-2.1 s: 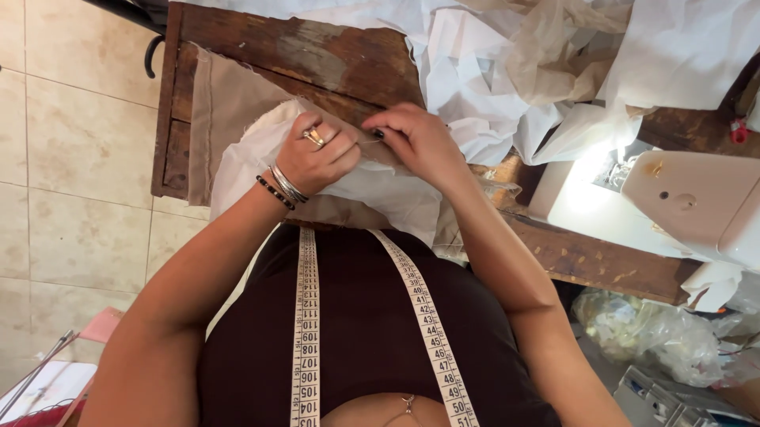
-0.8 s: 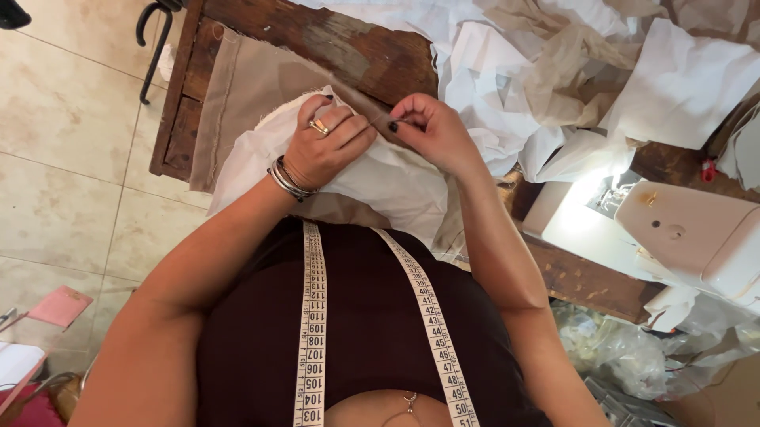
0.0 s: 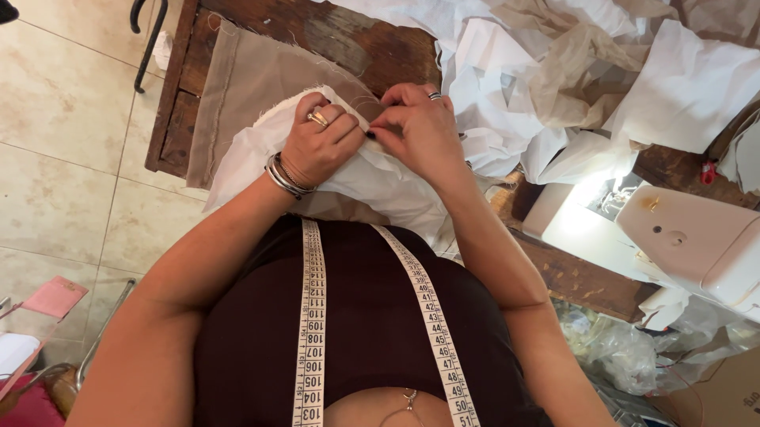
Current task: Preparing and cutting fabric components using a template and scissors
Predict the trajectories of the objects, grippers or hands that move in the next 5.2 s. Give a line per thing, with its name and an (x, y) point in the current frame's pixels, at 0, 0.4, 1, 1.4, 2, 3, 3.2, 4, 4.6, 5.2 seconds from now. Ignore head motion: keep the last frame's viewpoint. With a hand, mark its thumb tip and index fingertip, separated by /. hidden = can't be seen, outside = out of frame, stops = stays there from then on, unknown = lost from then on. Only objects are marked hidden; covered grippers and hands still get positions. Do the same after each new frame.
thin white crescent-shaped fabric: (362, 176) (362, 170) (372, 178) (348, 148) (368, 125) (314, 168) (323, 187) (314, 192) (331, 189) (334, 172)
cream crescent fabric template: (338, 101) (369, 125) hidden hidden hidden (287, 130) (301, 161) (300, 173) (307, 175) (312, 147)
left hand: (360, 123)/(350, 137) (356, 116)/(357, 131) (398, 154)/(409, 116) (289, 114)/(294, 86) (266, 165)/(250, 142) (275, 153)/(263, 143) (268, 175)/(268, 186) (262, 174)/(265, 178) (269, 167)/(276, 159) (238, 147)/(242, 144)
right hand: (374, 135)/(376, 130) (414, 73)/(408, 71) (435, 169)/(429, 169) (440, 174)/(440, 168) (275, 155)/(268, 125) (269, 115)/(265, 115) (265, 143)/(256, 140) (292, 168)/(296, 164) (285, 166)/(290, 162) (308, 127)/(309, 123)

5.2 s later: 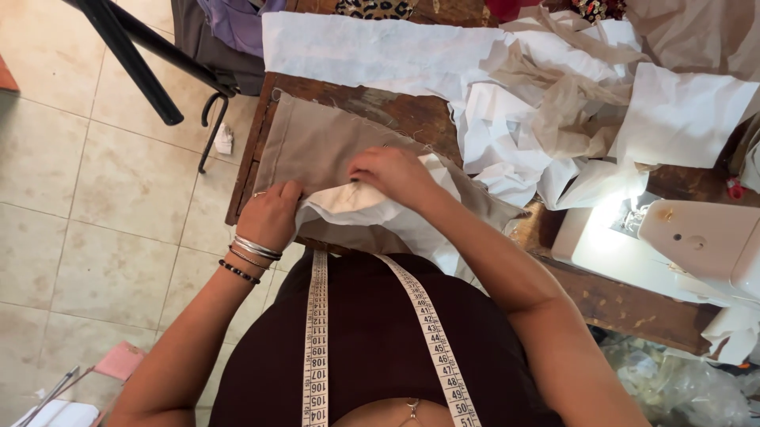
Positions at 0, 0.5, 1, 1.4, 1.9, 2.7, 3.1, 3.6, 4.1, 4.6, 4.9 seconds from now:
thin white crescent-shaped fabric: (374, 213) (364, 193) (377, 166) (397, 181) (396, 180) (415, 144) (350, 76) (336, 82) (323, 87) stops
cream crescent fabric template: (354, 196) (365, 170) hidden hidden hidden (386, 197) (386, 197) (408, 176) (406, 181) (382, 177) (375, 177)
taupe fabric panel: (332, 142) (332, 142) (332, 142) (332, 142) (332, 142) (332, 142) (332, 142) (374, 233) (380, 239) (370, 234) (372, 236)
left hand: (295, 200)/(298, 198) (290, 192)/(295, 186) (384, 233)/(397, 219) (379, 97)/(382, 94) (329, 75)/(339, 79) (371, 95)/(373, 101) (366, 130)/(374, 114) (340, 217)/(348, 181) (338, 223)/(350, 188) (313, 202)/(304, 182) (311, 200)/(303, 197)
right hand: (352, 178)/(352, 175) (367, 201)/(365, 198) (407, 192)/(397, 185) (443, 212)/(439, 206) (461, 230)/(462, 227) (474, 242)/(475, 228) (480, 252)/(480, 244) (447, 275)/(447, 280) (446, 281)/(453, 286) (451, 172)/(445, 164) (445, 161)/(437, 152)

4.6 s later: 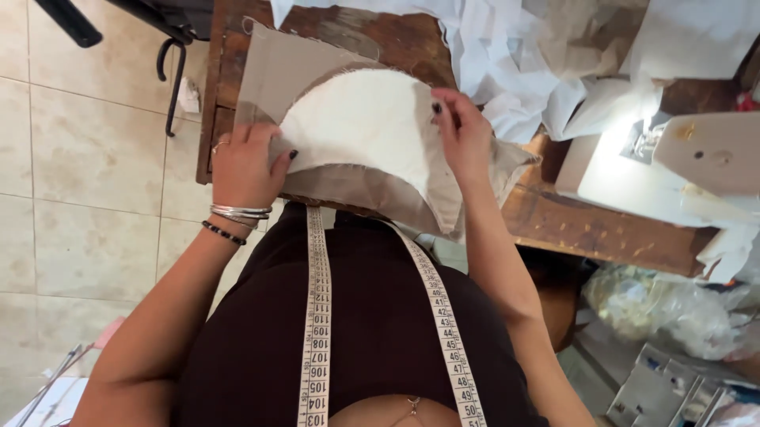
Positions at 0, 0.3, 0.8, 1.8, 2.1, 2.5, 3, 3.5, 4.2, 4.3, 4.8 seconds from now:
cream crescent fabric template: (362, 119) (354, 121) (353, 126) (354, 136) (364, 133) (363, 140) (352, 135) (361, 146) (365, 153) (370, 147) (357, 145)
taupe fabric panel: (356, 187) (357, 189) (354, 190) (372, 196) (375, 197) (378, 197) (361, 191) stops
left hand: (288, 157)/(275, 135) (286, 155)/(277, 152) (272, 169)/(261, 168) (394, 142)/(395, 91) (395, 151)/(391, 95) (395, 153)/(388, 94) (330, 125)/(332, 92) (342, 139)/(347, 137) (369, 141)/(374, 102) (376, 142)/(372, 97) (354, 122)/(362, 101)
right hand: (441, 108)/(433, 99) (432, 95)/(423, 86) (451, 87)/(443, 79) (434, 101)/(425, 95) (438, 100)/(428, 94) (417, 90)/(411, 71) (398, 87)/(389, 78) (422, 84)/(419, 71) (396, 87)/(390, 82) (397, 86)/(392, 79) (382, 102)/(378, 93)

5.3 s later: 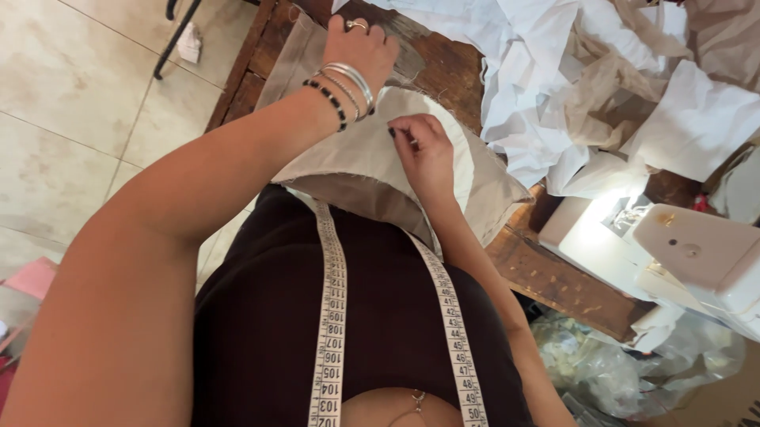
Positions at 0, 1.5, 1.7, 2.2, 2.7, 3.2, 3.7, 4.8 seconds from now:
cream crescent fabric template: (374, 142) (409, 135) (412, 131) (410, 132) (403, 134) (416, 119) (406, 114) (410, 128)
taupe fabric panel: (362, 196) (366, 188) (367, 188) (369, 192) (373, 194) (382, 177) (374, 173) (370, 180)
left hand: (363, 88)/(384, 44) (359, 131)/(359, 108) (354, 123)/(360, 96) (355, 121)/(358, 89) (403, 146)/(428, 110) (417, 136)/(431, 85) (305, 111)/(333, 86) (275, 141)/(271, 124)
right hand: (397, 132)/(390, 127) (385, 139)/(385, 138) (390, 139)/(387, 136) (379, 142)/(386, 130) (411, 147)/(429, 116) (442, 146)/(458, 115) (434, 206)/(461, 175) (442, 242)/(449, 243)

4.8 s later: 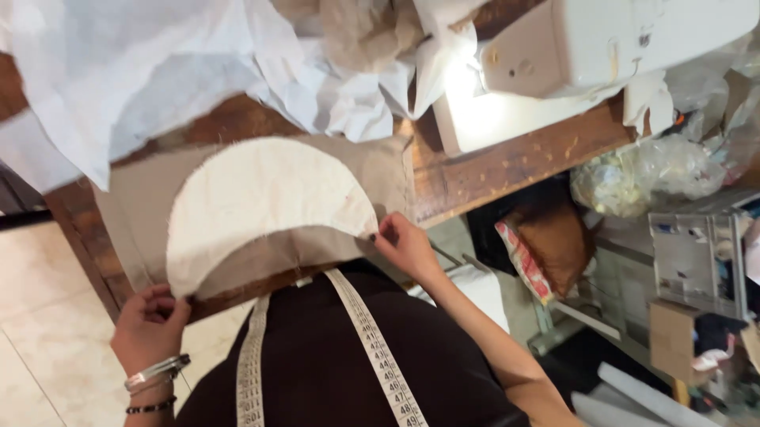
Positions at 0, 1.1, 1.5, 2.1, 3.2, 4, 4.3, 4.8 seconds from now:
cream crescent fabric template: (267, 190) (259, 202) (254, 203) (242, 198) (228, 192) (245, 188) (243, 188) (243, 197)
taupe fabric panel: (279, 251) (277, 266) (274, 269) (230, 276) (236, 257) (237, 257) (232, 260) (244, 255)
metal scissors: hidden hidden hidden hidden (440, 225) (415, 219) (412, 222) (415, 231)
left hand: (183, 300)/(171, 291) (174, 307)/(171, 326) (196, 289)/(191, 280) (327, 266)/(329, 221) (348, 257)/(351, 245) (312, 243)/(312, 237) (302, 244)/(302, 239) (350, 259)/(355, 252)
right hand: (375, 239)/(382, 235) (412, 110)/(402, 96) (405, 102)/(404, 78) (405, 118)/(408, 95) (427, 266)/(427, 244) (383, 249)/(394, 243) (382, 253)/(393, 244) (390, 262)/(402, 252)

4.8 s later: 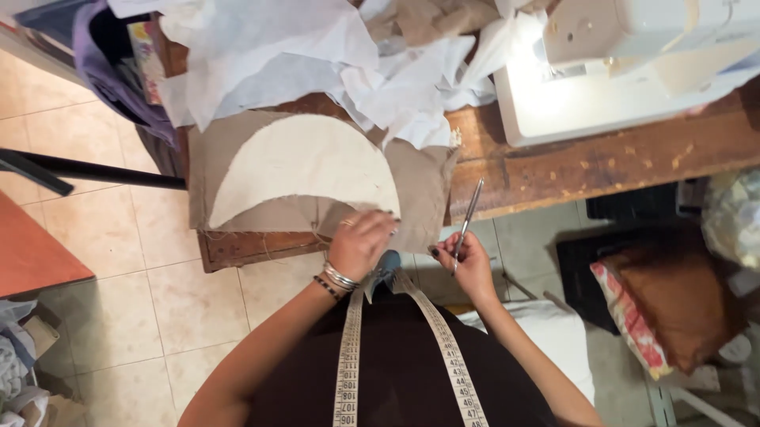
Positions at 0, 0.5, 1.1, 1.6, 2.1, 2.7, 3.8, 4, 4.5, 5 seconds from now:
cream crescent fabric template: (309, 160) (306, 160) (303, 163) (312, 173) (311, 178) stops
metal scissors: (467, 223) (463, 227) (452, 287) (420, 295) (410, 283) (407, 280) (407, 283) (409, 279) (405, 261) (410, 267)
left hand: (391, 231)/(397, 224) (402, 250)/(407, 245) (388, 240)/(385, 250) (395, 239)/(393, 255) (401, 245)/(398, 252) (401, 256)/(397, 263) (402, 249)/(398, 257) (402, 251)/(398, 257) (399, 256)/(394, 263) (398, 256)/(393, 262)
right hand: (436, 250)/(451, 243) (435, 250)/(449, 245) (438, 316)/(443, 298) (414, 325)/(418, 318) (396, 314)/(400, 307) (391, 311)/(397, 309) (386, 314)/(392, 317) (386, 316)/(396, 314) (381, 294)/(390, 294) (389, 301)/(395, 302)

